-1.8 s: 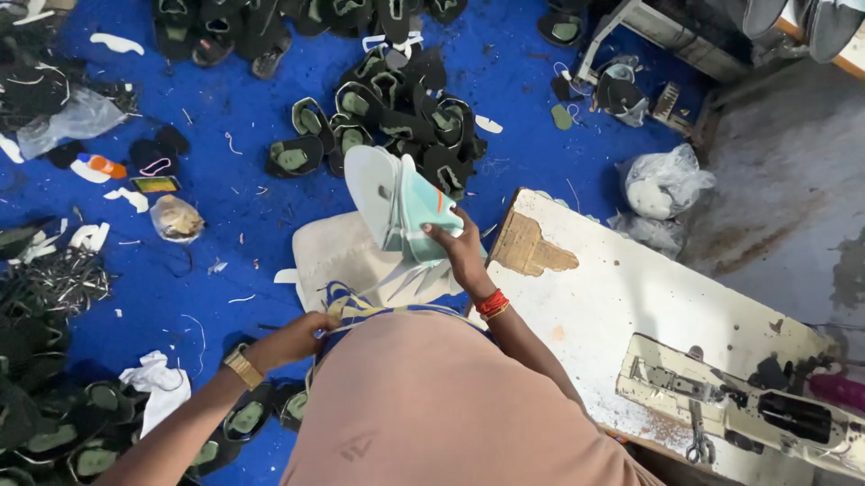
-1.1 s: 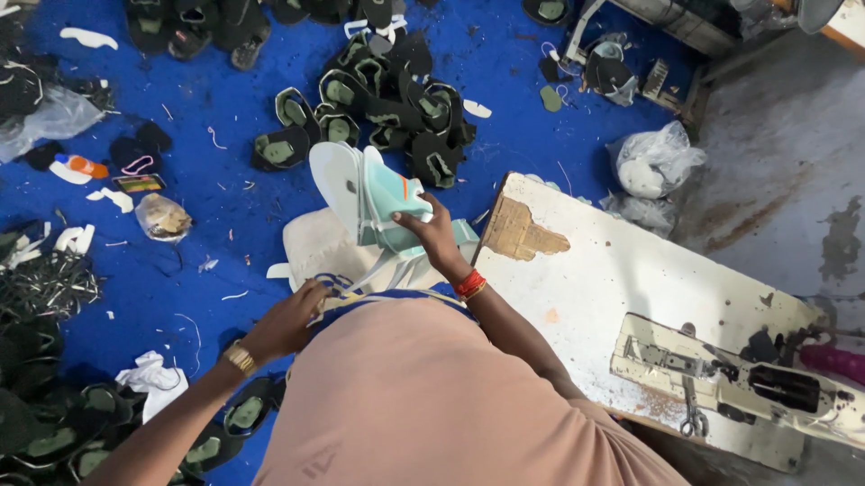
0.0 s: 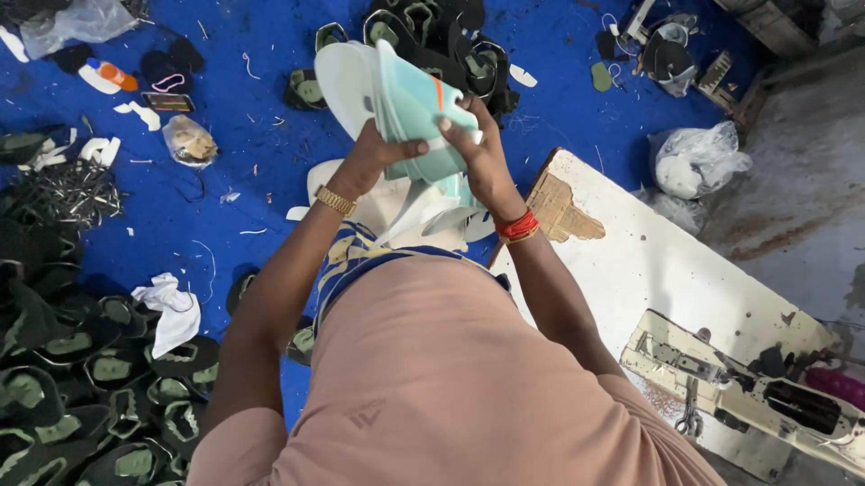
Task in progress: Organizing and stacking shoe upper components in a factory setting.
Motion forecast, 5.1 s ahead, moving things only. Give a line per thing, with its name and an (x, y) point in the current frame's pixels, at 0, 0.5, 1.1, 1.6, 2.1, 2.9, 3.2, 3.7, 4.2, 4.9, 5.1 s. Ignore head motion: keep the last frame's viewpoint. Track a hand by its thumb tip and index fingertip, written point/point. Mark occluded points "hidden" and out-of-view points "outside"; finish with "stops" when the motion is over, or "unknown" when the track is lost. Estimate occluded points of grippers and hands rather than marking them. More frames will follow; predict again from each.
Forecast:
stack of mint-green shoe uppers: (399, 108) (337, 90) (184, 62) (214, 142) (315, 116) (94, 107) (19, 136) (287, 137) (259, 112) (171, 59) outside
left hand: (425, 148)/(426, 117) (345, 119)/(348, 83) (224, 107)/(112, 40) (278, 132)/(221, 101) (383, 168)/(371, 126) (85, 160)/(6, 103) (140, 153)/(6, 118) (372, 163)/(348, 114) (307, 153)/(261, 100) (245, 113)/(122, 41) outside
right hand: (445, 126)/(445, 105) (434, 165)/(417, 134) (426, 162)/(428, 158) (474, 100)/(465, 103) (429, 98)/(429, 94) (452, 109)/(448, 123) (480, 98)/(474, 98) (441, 88)/(434, 67) (393, 141)/(374, 109) (437, 155)/(431, 142) (503, 121)/(501, 116)

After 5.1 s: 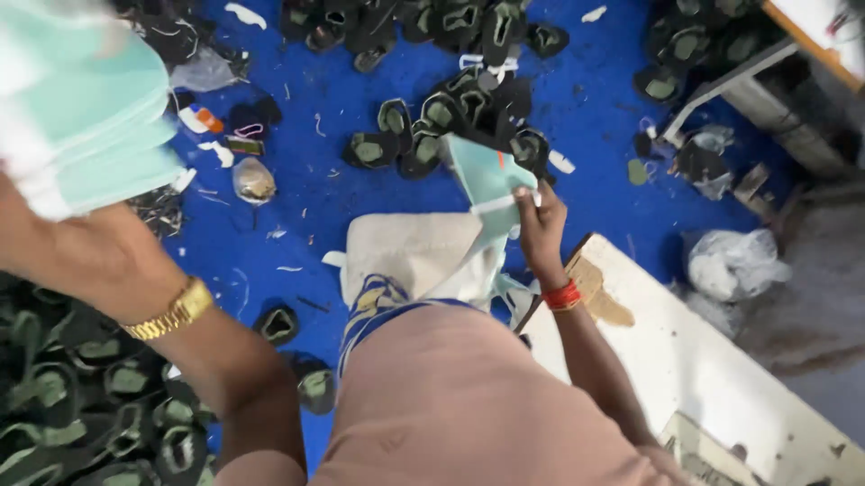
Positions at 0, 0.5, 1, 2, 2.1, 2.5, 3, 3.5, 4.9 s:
stack of mint-green shoe uppers: (81, 108) (302, 171) (327, 146) (129, 97) (145, 90) (216, 229) (180, 338) (190, 411) (584, 285)
stack of mint-green shoe uppers: hidden hidden hidden (433, 213) (429, 194) (455, 202) (432, 236) (412, 228) (445, 203)
left hand: (41, 119)/(5, 66) (379, 185)/(357, 146) (366, 168)/(338, 129) (90, 162)/(18, 92) (141, 140)/(56, 91) (265, 221)/(240, 202) (249, 293)/(229, 281) (228, 346)/(216, 344) (523, 240)/(533, 218)
right hand: (519, 187)/(519, 183) (476, 138)/(466, 133) (461, 193)/(474, 109) (482, 206)/(481, 206) (458, 212)/(468, 215) (484, 208)/(488, 223) (448, 229)/(455, 233) (435, 224)/(444, 232) (447, 229)/(447, 231)

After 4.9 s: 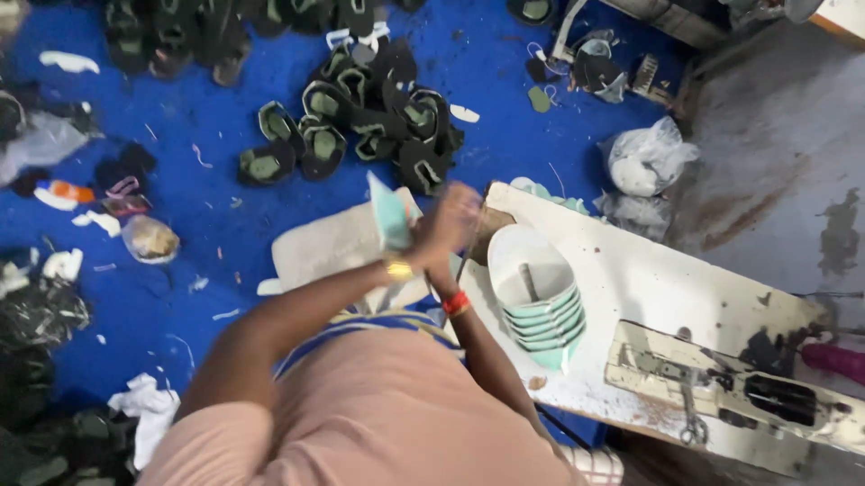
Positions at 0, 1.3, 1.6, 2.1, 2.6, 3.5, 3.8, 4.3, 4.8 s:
stack of mint-green shoe uppers: (391, 216) outside (213, 191) (198, 208) (166, 217) (212, 185) (228, 180) (157, 178) (133, 172)
left hand: (477, 229)/(479, 205) outside (221, 216)/(233, 196) (247, 214)/(234, 191) (162, 229)/(138, 179) (235, 190)/(236, 165) (215, 211)/(239, 159) (160, 206)/(125, 167) (134, 189)/(128, 158)
right hand: (401, 242)/(402, 242) (389, 175)/(391, 167) (299, 178)/(308, 171) (333, 138)/(307, 133) (349, 232)/(315, 198) (365, 138)/(372, 141) (305, 149)/(315, 149) (336, 200)/(307, 151) (334, 223)/(350, 190)

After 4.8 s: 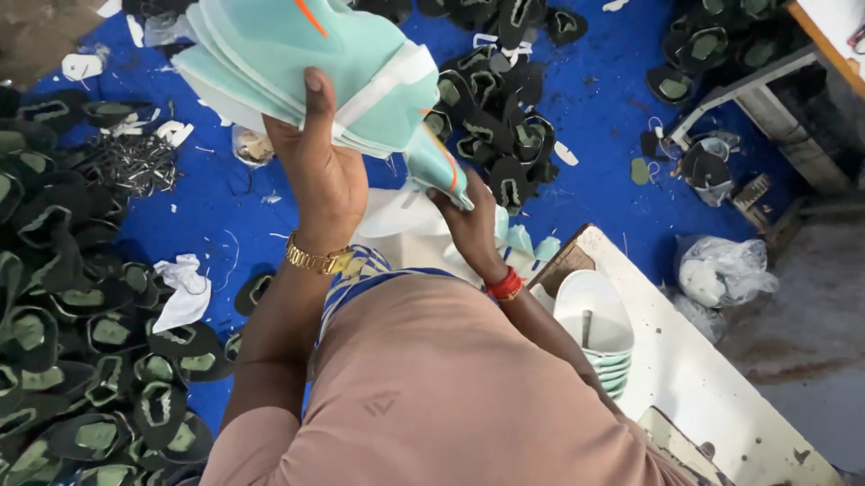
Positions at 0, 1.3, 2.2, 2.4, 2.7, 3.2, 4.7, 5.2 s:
stack of mint-green shoe uppers: (311, 74) (358, 113) (289, 115) (247, 115) (50, 86) (395, 85) (163, 26) (415, 89)
left hand: (310, 88)/(309, 62) (376, 132)/(379, 99) (285, 106)/(259, 47) (169, 122)/(167, 66) (181, 122)/(159, 80) (396, 114)/(384, 78) (177, 88)/(86, 75) (432, 153)/(426, 109)
right hand: (427, 196)/(453, 174) (479, 116)/(475, 122) (446, 177)/(440, 169) (440, 163)/(448, 151) (542, 114)/(546, 129) (501, 129)/(499, 132) (522, 178)/(523, 173) (505, 126)/(525, 119)

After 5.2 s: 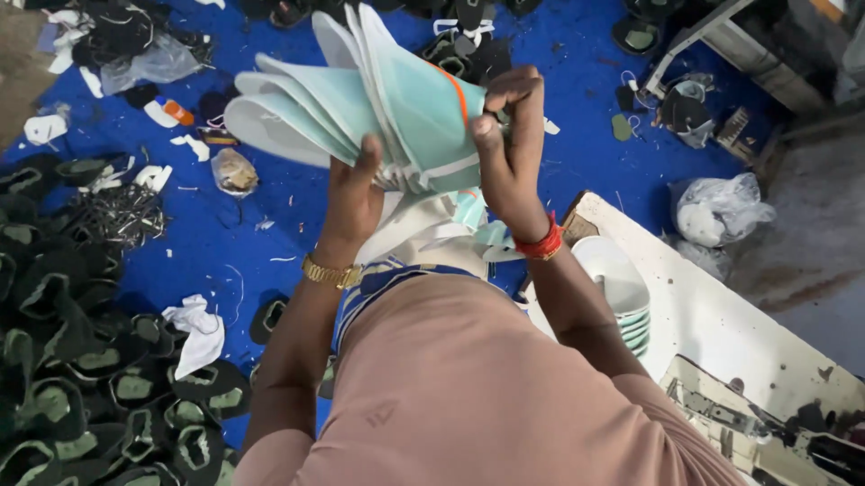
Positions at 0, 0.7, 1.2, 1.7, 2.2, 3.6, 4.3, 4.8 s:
stack of mint-green shoe uppers: (368, 108) (365, 108) (312, 73) (280, 62) (528, 168) (566, 233) stops
mint-green shoe upper with orange stripe: hidden (416, 258) (455, 173) (440, 170) (454, 250) (427, 132) (291, 67) (315, 89)
left hand: (404, 164)/(388, 121) (362, 166)/(326, 114) (312, 137)/(251, 79) (241, 109)/(169, 84) (577, 188)/(573, 168) (463, 174)/(456, 150) (315, 85)/(319, 60) (339, 104)/(340, 84)
right hand: (466, 123)/(485, 112) (437, 216)/(426, 182) (479, 165)/(476, 168) (473, 184)/(479, 179) (441, 254)/(439, 244) (481, 132)/(479, 137) (453, 191)/(465, 167) (446, 250)/(444, 242)

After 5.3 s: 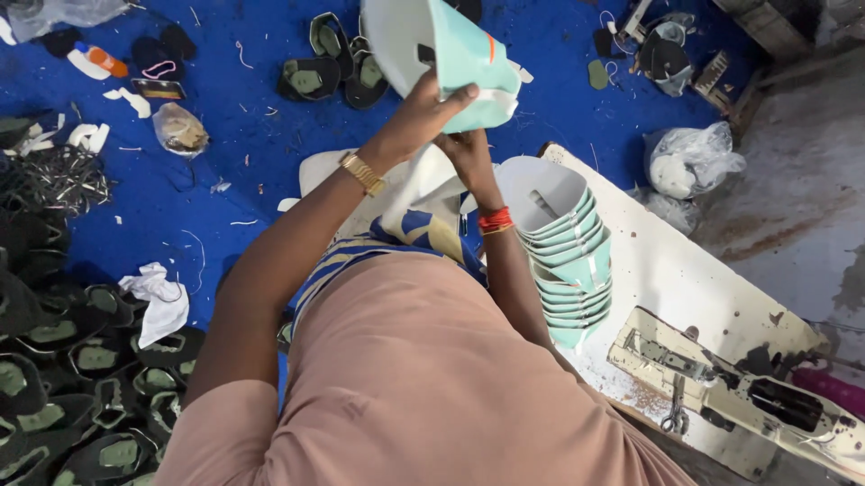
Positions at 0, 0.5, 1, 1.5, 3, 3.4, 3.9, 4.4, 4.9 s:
mint-green shoe upper with orange stripe: (443, 61) (548, 75) (588, 106) (580, 97) (474, 67) (460, 73) (471, 81) stops
left hand: (473, 89)/(476, 67) (466, 247)/(488, 250) (448, 261)/(465, 265) (371, 238)/(377, 230) (356, 281)/(372, 270) (366, 272)/(375, 265) (370, 261)/(372, 246) (404, 242)/(394, 228) (398, 234)/(397, 221)
right hand: (431, 143)/(441, 109) (521, 126)/(519, 116) (554, 149)/(559, 141) (550, 143)/(555, 135) (478, 126)/(474, 131) (469, 133)/(468, 135) (475, 136)/(473, 140) stops

